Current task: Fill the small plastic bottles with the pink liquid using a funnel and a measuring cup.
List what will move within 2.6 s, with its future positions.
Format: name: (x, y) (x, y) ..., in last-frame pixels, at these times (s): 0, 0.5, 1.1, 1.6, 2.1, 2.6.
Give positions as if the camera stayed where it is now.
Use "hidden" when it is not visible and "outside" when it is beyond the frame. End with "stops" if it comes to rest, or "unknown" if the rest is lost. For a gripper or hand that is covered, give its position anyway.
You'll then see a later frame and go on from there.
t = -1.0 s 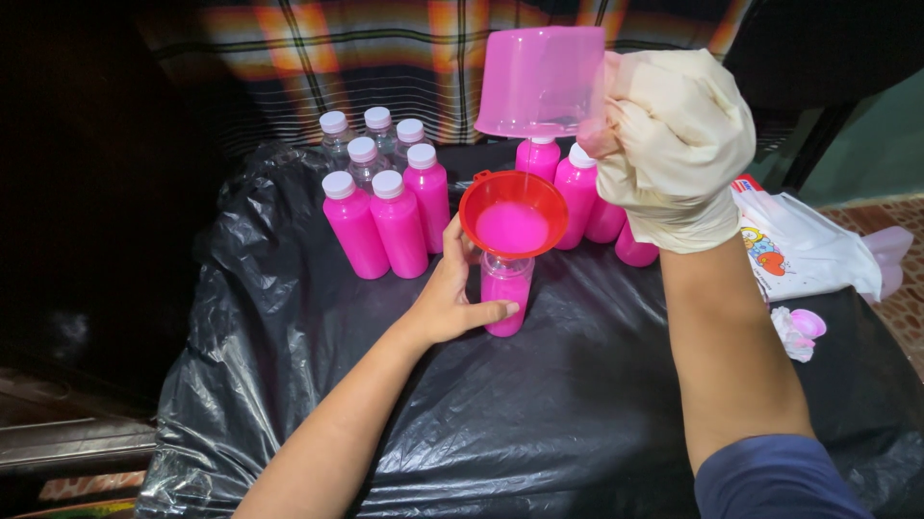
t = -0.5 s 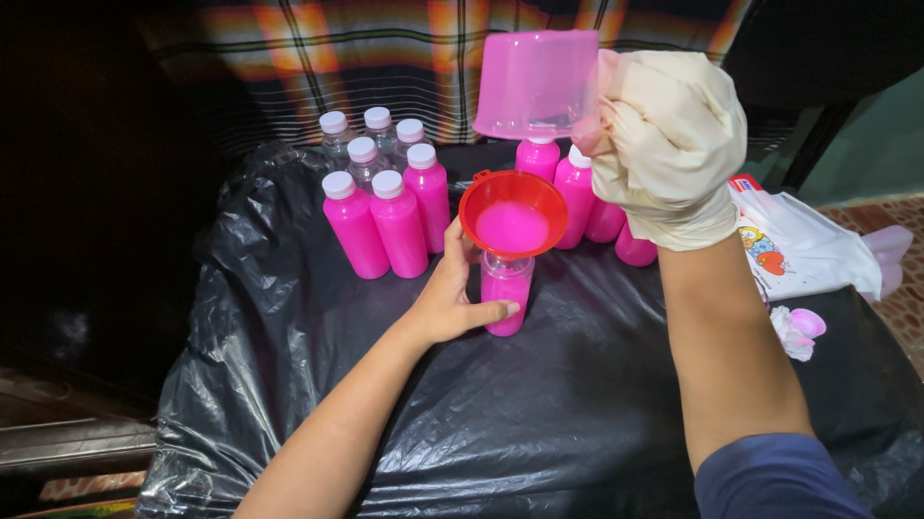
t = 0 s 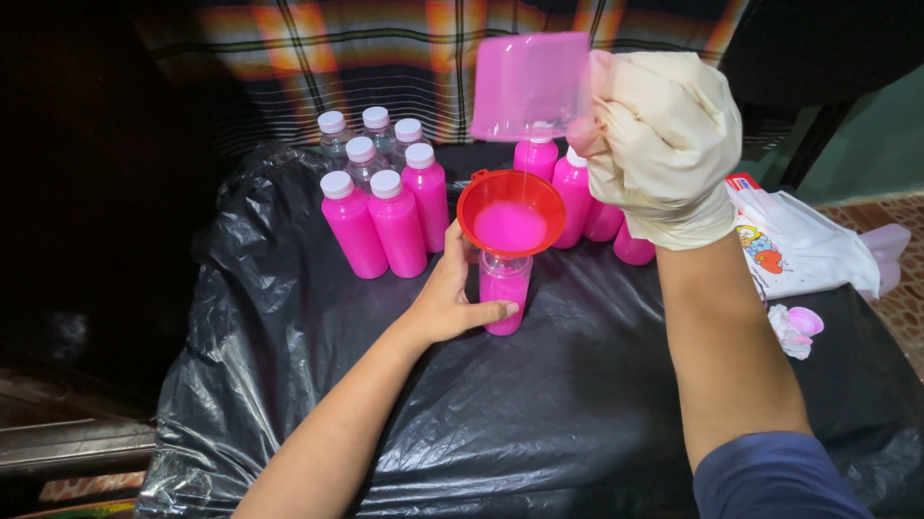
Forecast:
pink plastic measuring cup: (533, 88) (535, 88) (538, 84) (537, 83) (544, 68) (539, 78)

